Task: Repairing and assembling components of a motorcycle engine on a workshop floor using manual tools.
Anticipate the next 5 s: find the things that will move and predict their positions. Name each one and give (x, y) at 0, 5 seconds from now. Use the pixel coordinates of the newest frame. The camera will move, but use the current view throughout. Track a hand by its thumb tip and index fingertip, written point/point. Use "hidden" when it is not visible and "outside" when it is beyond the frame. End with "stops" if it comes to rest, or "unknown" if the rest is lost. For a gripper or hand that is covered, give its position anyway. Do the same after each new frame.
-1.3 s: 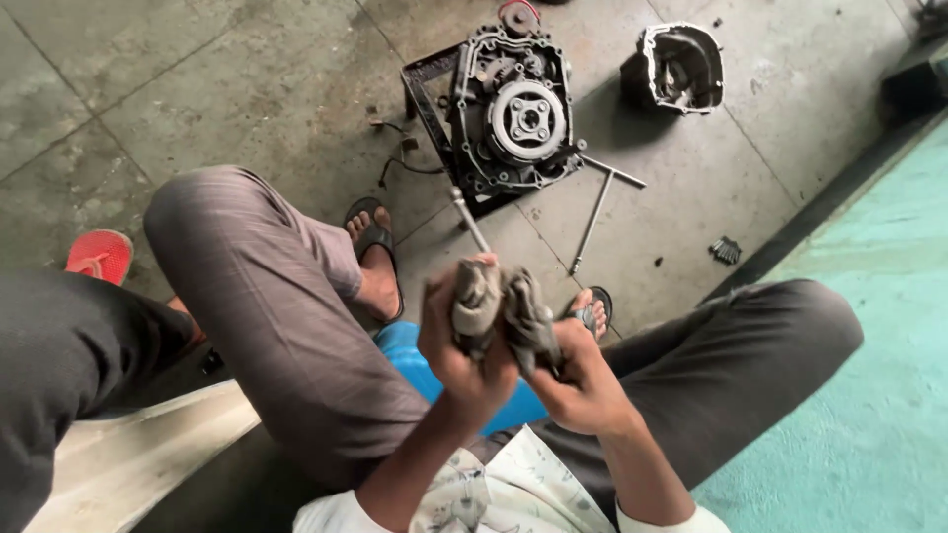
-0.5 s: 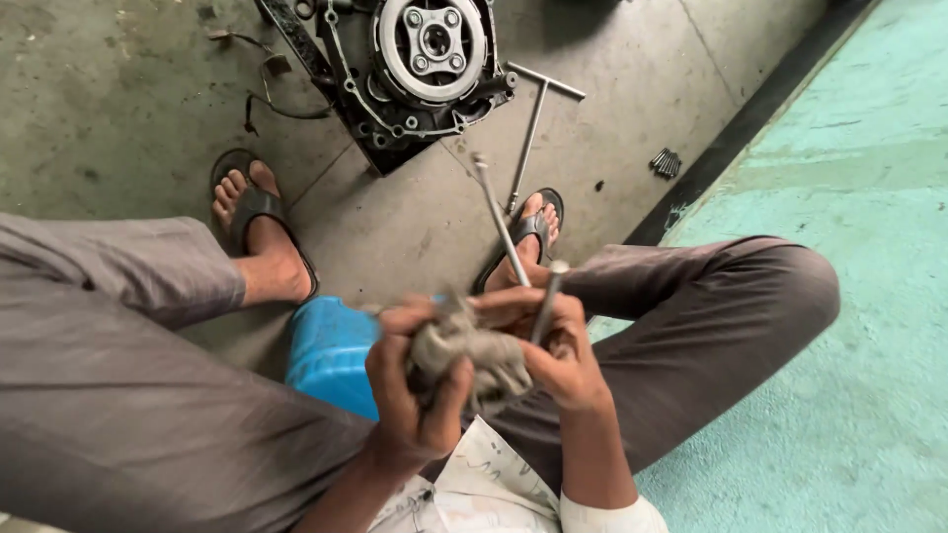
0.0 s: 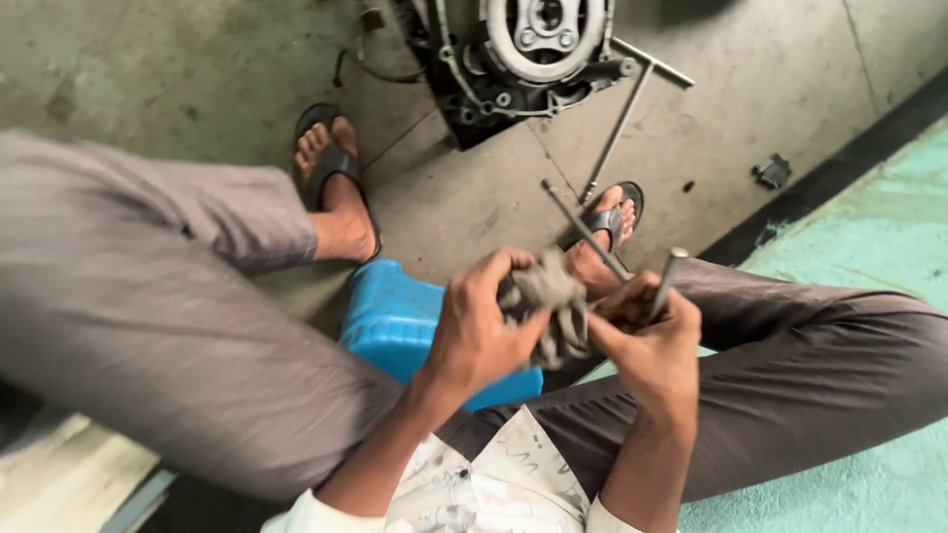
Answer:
left hand: (552, 308)/(536, 270) (537, 41)/(530, 56)

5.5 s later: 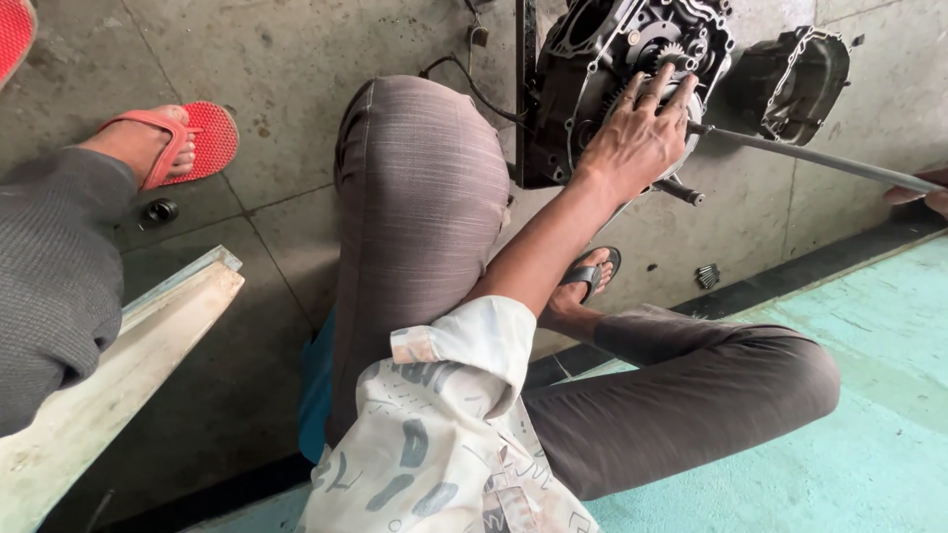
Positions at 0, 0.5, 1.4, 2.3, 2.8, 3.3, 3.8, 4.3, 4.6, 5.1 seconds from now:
steel T-handle socket wrench: hidden (812, 143) (866, 172) (911, 201) (885, 144) (874, 134) (848, 130) (870, 129) (876, 128) (858, 125)
left hand: (665, 129)/(677, 103) (666, 128)/(668, 130) (806, 164)/(815, 166) (830, 179)/(812, 167) (821, 155)/(813, 137) (819, 158)/(809, 125) (832, 177)/(810, 123) (838, 155)/(857, 137) (857, 141)/(842, 97) (825, 154)/(803, 115)

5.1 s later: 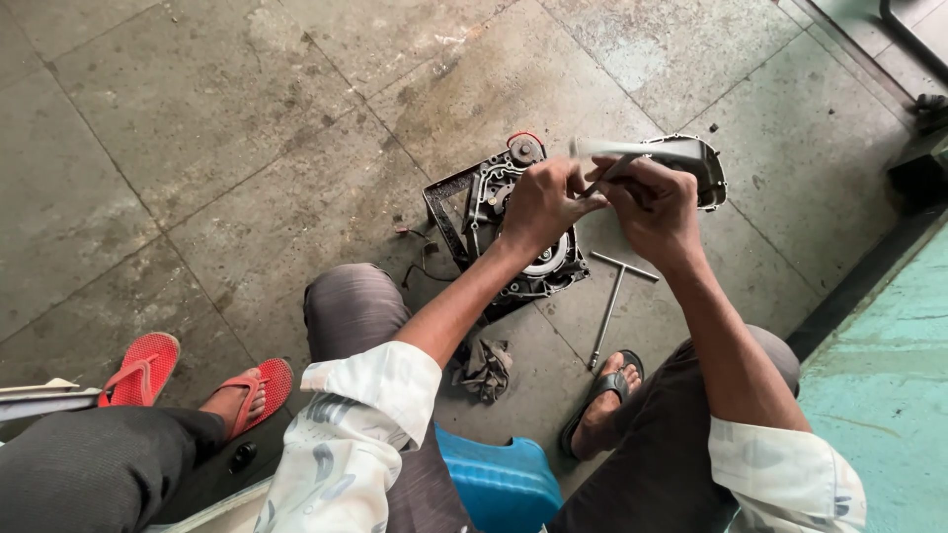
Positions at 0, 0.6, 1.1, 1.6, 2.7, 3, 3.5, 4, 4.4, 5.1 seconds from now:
left hand: (609, 202)/(580, 191) (608, 198)/(584, 189) (596, 194)/(589, 187) (595, 199)/(585, 191) (615, 199)/(585, 189) (612, 198)/(594, 197) (615, 209)/(579, 194) (611, 205)/(584, 195) (609, 195)/(598, 164) (609, 200)/(592, 184)
right hand: (608, 187)/(603, 177) (603, 182)/(607, 177) (599, 180)/(616, 167) (609, 189)/(596, 168) (610, 165)/(615, 148) (599, 187)/(612, 143) (609, 187)/(617, 179) (599, 180)/(615, 166) (615, 177)/(613, 158) (609, 171)/(604, 144)

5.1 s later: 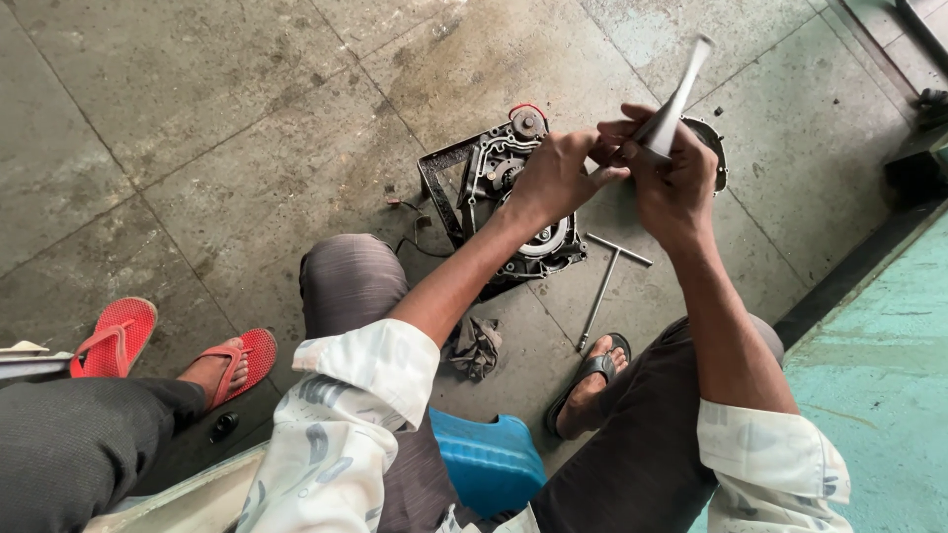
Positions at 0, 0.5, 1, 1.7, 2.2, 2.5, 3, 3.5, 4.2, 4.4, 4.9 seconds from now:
left hand: (621, 175)/(604, 157) (628, 174)/(607, 157) (612, 179)/(608, 164) (606, 184)/(615, 169) (632, 182)/(598, 162) (614, 180)/(613, 176) (629, 191)/(588, 175) (619, 169)/(595, 147) (610, 164)/(606, 152) (614, 174)/(593, 165) (606, 174)/(597, 166)
right hand: (628, 143)/(625, 112) (632, 145)/(641, 120) (619, 154)/(630, 144) (620, 155)/(624, 134) (617, 156)/(630, 145) (628, 155)/(627, 117) (609, 154)/(629, 143) (621, 145)/(620, 111) (618, 145)/(641, 91) (606, 152)/(621, 123) (605, 163)/(625, 118)

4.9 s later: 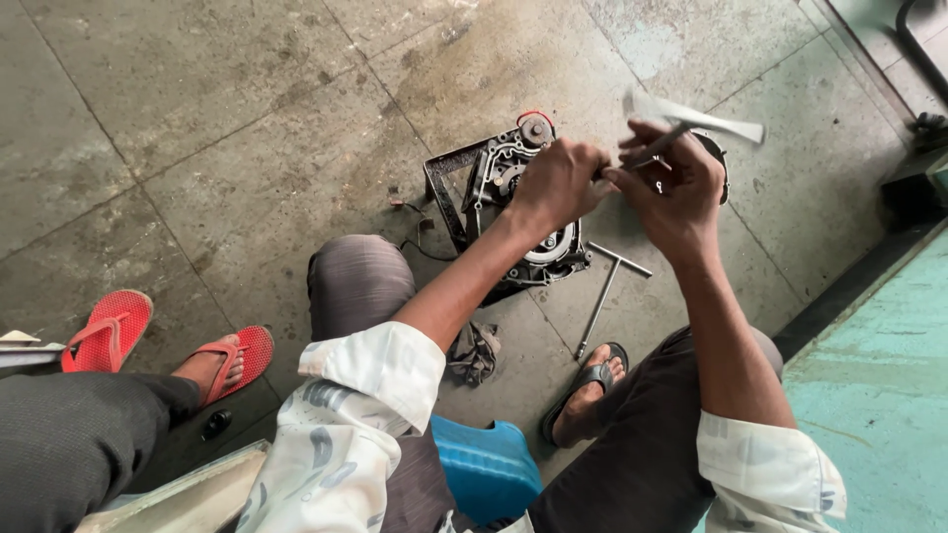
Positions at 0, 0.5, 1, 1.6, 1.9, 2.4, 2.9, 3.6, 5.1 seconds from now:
steel T-handle socket wrench: (631, 161) (638, 163) (640, 153) (650, 118) (625, 105) (602, 102) (575, 120) (561, 121) (727, 175)
small engine bolt: hidden hidden hidden hidden hidden (608, 203) hidden hidden (576, 280)
left hand: (611, 182)/(602, 173) (612, 179)/(614, 165) (616, 175)/(611, 144) (619, 147)/(604, 150) (600, 130)/(597, 119) (593, 127)/(587, 119) (575, 126)/(570, 131) (552, 134)/(543, 134) (652, 140)/(646, 127)
right hand: (612, 172)/(633, 128) (661, 147)/(676, 96) (641, 147)/(649, 140) (603, 185)/(604, 182) (557, 214)/(574, 212) (607, 205)/(614, 196) (604, 297)/(606, 291) (601, 286)/(609, 286) (728, 165)/(702, 178)

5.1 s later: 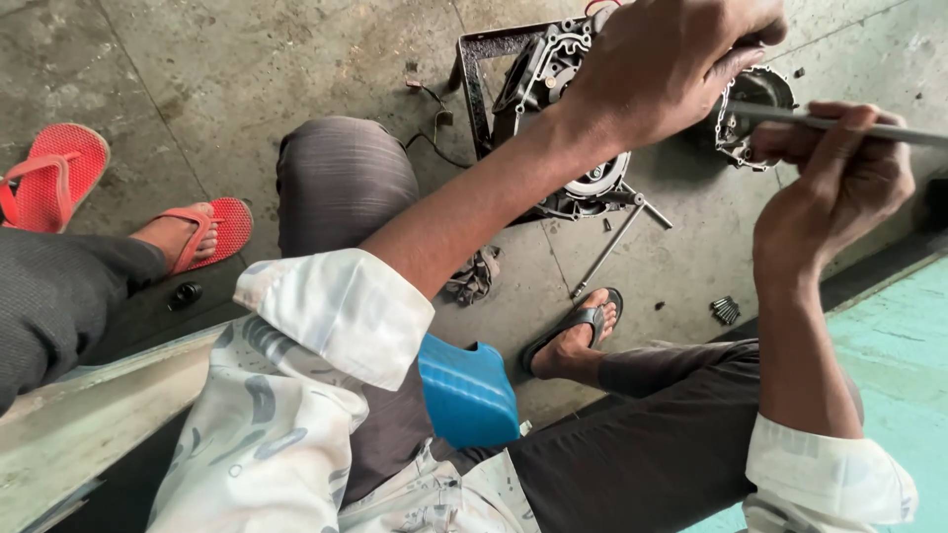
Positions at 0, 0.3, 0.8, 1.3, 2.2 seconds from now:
steel T-handle socket wrench: (844, 127) (825, 115) (822, 142) (854, 150) (773, 153)
left hand: (770, 56)/(770, 34) (764, 50)/(770, 12) (769, 56)/(776, 28) (762, 54)/(776, 25) (761, 67)/(770, 36)
right hand: (854, 113)/(807, 125) (861, 130)/(813, 113) (850, 122)/(793, 154) (880, 150)/(844, 139) (748, 126)/(723, 142)

